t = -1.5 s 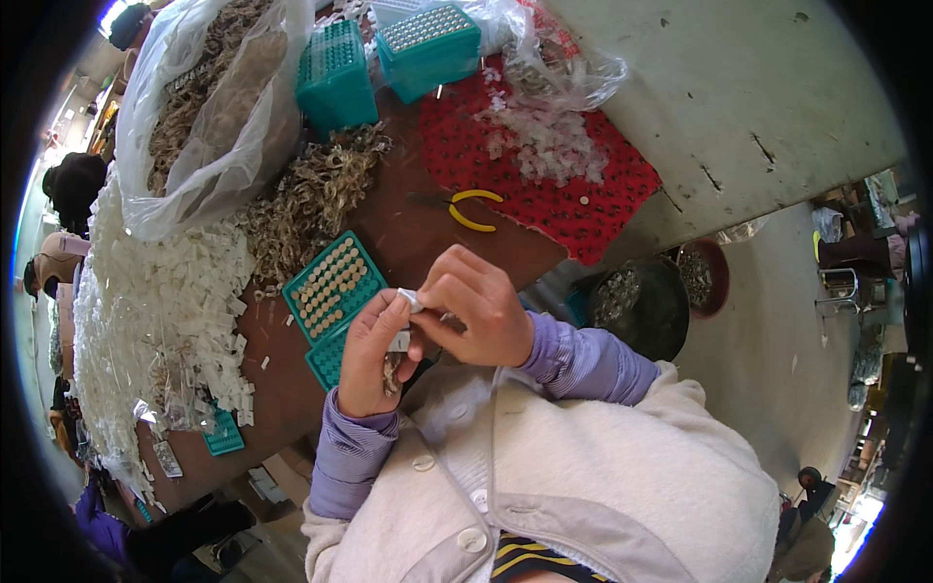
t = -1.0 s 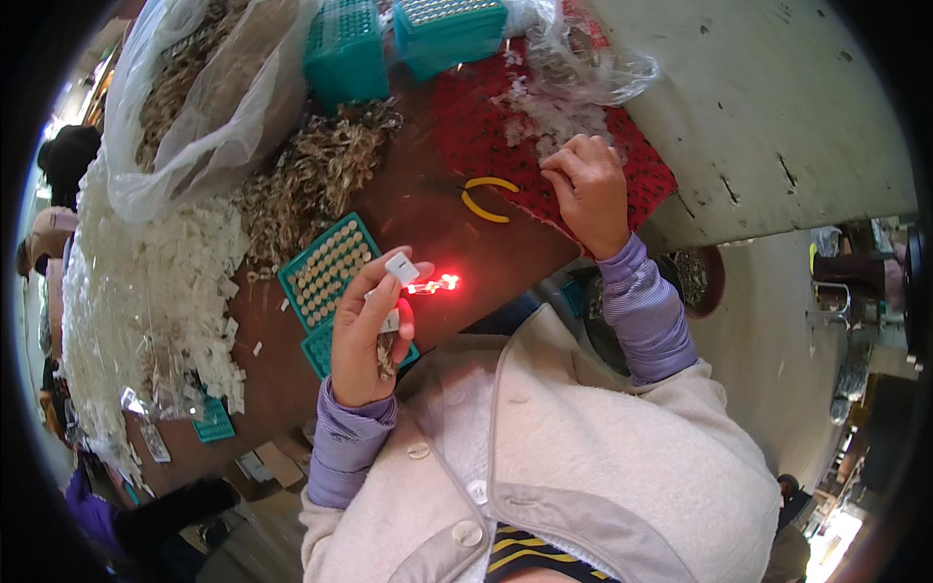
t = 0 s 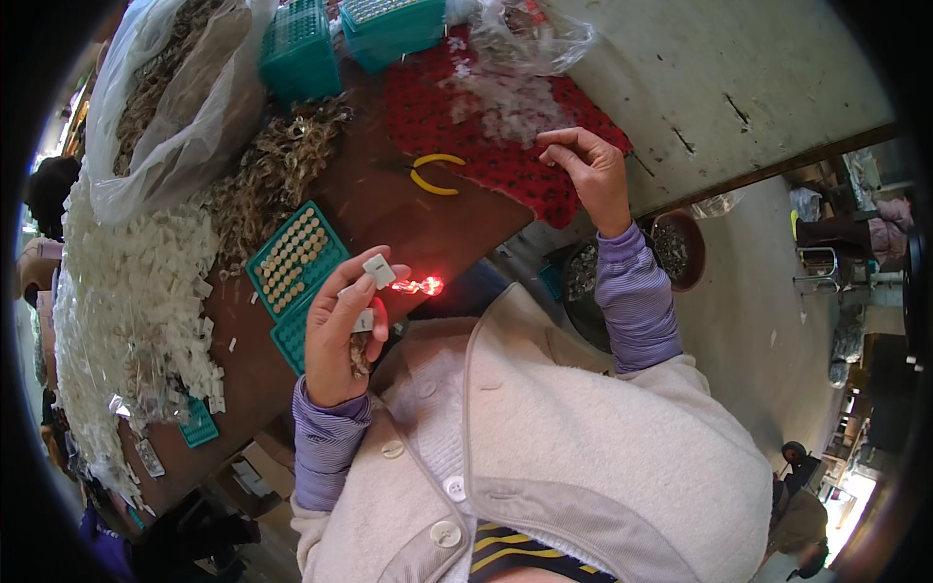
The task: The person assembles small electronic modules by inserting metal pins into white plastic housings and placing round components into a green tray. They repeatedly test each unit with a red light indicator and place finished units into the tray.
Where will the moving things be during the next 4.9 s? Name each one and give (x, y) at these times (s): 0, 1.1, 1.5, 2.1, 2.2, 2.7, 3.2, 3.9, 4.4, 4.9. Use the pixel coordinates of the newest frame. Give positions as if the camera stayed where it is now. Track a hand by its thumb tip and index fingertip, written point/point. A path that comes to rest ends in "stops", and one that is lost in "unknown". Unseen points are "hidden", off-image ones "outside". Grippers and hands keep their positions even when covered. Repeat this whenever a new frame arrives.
white LED module with wire: (379, 271) (344, 292) (336, 295) (248, 328) hidden hidden hidden hidden hidden hidden
bunch of white modules with wires: (362, 334) (341, 350) (322, 335) (262, 355) (268, 350) (273, 294) (274, 321) (228, 364) (242, 360) (278, 357)
hinged white plastic housing: hidden hidden hidden hidden hidden hidden hidden (227, 313) (237, 313) (286, 319)
coiled LED wire with circuit board: hidden hidden hidden (253, 183) (274, 170) (331, 245) (310, 279) (257, 303) (260, 304) (288, 320)
left hand: (361, 277)/(380, 248) (331, 300)/(347, 282) (327, 301)/(338, 296) (210, 322)/(248, 322) (232, 305)/(262, 305) (302, 265)/(292, 254) (298, 297)/(280, 275) (218, 325)/(224, 310) (251, 326)/(241, 314) (303, 334)/(281, 323)
right hand: (550, 146)/(540, 139) (355, 285)/(352, 279) (349, 294)/(344, 291) (251, 193)/(248, 174) (274, 177)/(267, 165) (325, 267)/(321, 251) (321, 275)/(320, 270) (269, 299)/(270, 303) (273, 309)/(271, 307) (314, 331)/(310, 328)

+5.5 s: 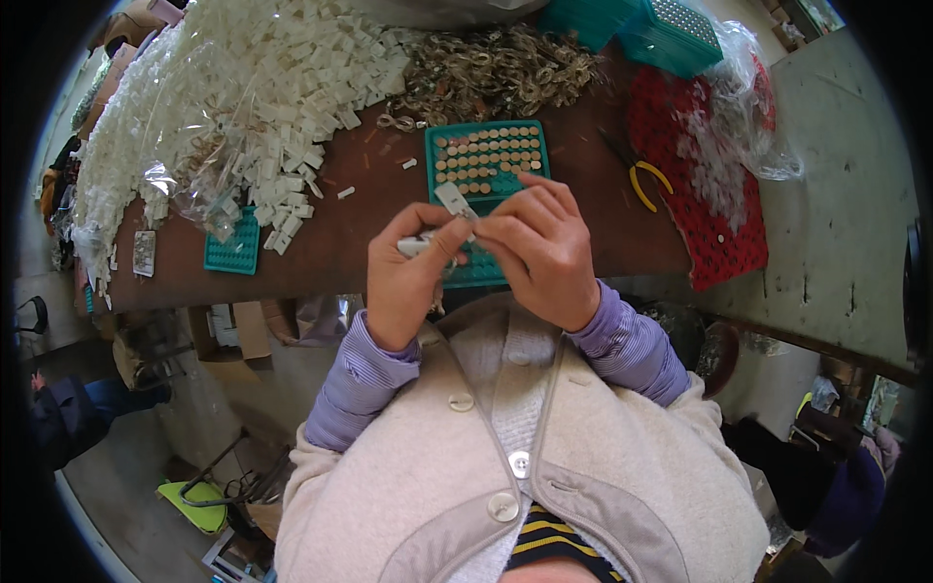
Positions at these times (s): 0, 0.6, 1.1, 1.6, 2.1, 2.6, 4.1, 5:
bunch of white modules with wires: (417, 248) (405, 258) (445, 251) (409, 253) (450, 241) (442, 245) (509, 220) (516, 224)
hinged white plastic housing: (458, 206) (435, 189) (500, 214) (438, 191) (502, 196) (491, 206) (550, 176) (570, 208)
coiled LED wire with circuit board: (474, 248) (457, 242) (494, 265) (444, 249) (505, 258) (486, 261) (573, 209) (559, 246)
left hand: (460, 224)/(458, 217) (425, 209)/(434, 191) (495, 246)/(491, 216) (432, 211)/(438, 202) (498, 231)/(494, 207) (480, 227)/(488, 212) (541, 177)/(556, 163) (563, 207)/(563, 206)
right hand: (486, 238)/(493, 233) (482, 191)/(481, 184) (506, 227)/(504, 215) (498, 175)/(500, 166) (513, 212)/(521, 207) (511, 204)/(512, 189) (672, 125)/(671, 125) (590, 231)/(599, 232)

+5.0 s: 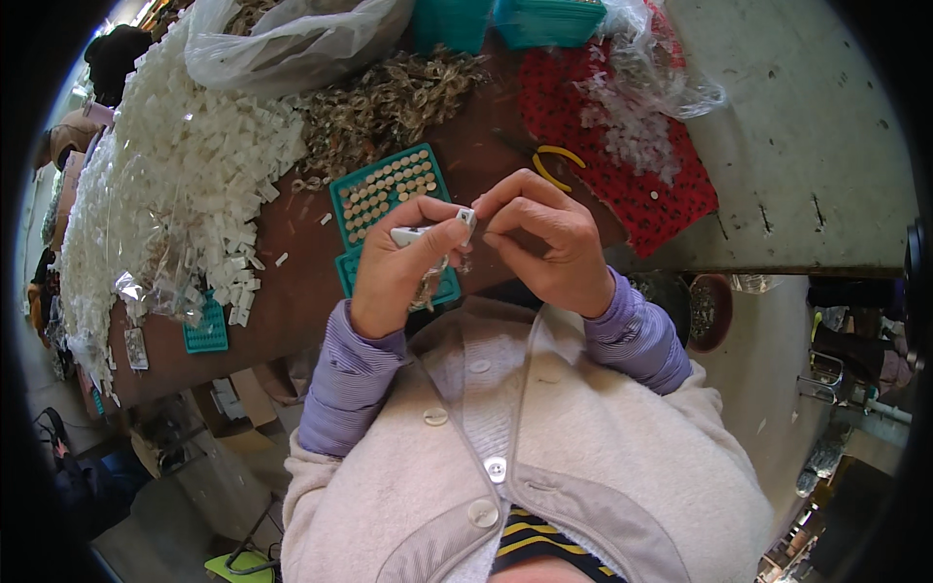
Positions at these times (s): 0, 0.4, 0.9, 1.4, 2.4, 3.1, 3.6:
bunch of white modules with wires: (418, 251) (385, 261) (376, 260) (392, 252) (355, 248) (126, 206) hidden
hinged white plastic housing: (465, 220) (435, 231) (380, 222) hidden hidden hidden hidden
coiled LED wire with circuit board: (464, 259) (433, 272) hidden hidden hidden hidden hidden
coiled LED wire with circuit board: hidden hidden hidden (502, 116) (451, 218) (428, 233) (406, 250)
left hand: (456, 222)/(463, 219) (428, 228)/(437, 221) (358, 196)/(395, 198) (392, 199)/(403, 207) (390, 228)/(387, 209) (150, 185)/(132, 180) (251, 189)/(231, 188)
right hand: (491, 235)/(496, 235) (459, 234)/(465, 238) (474, 123)/(483, 106) (523, 104)/(515, 90) (432, 215)/(431, 195) (446, 232)/(440, 232) (421, 243)/(416, 243)

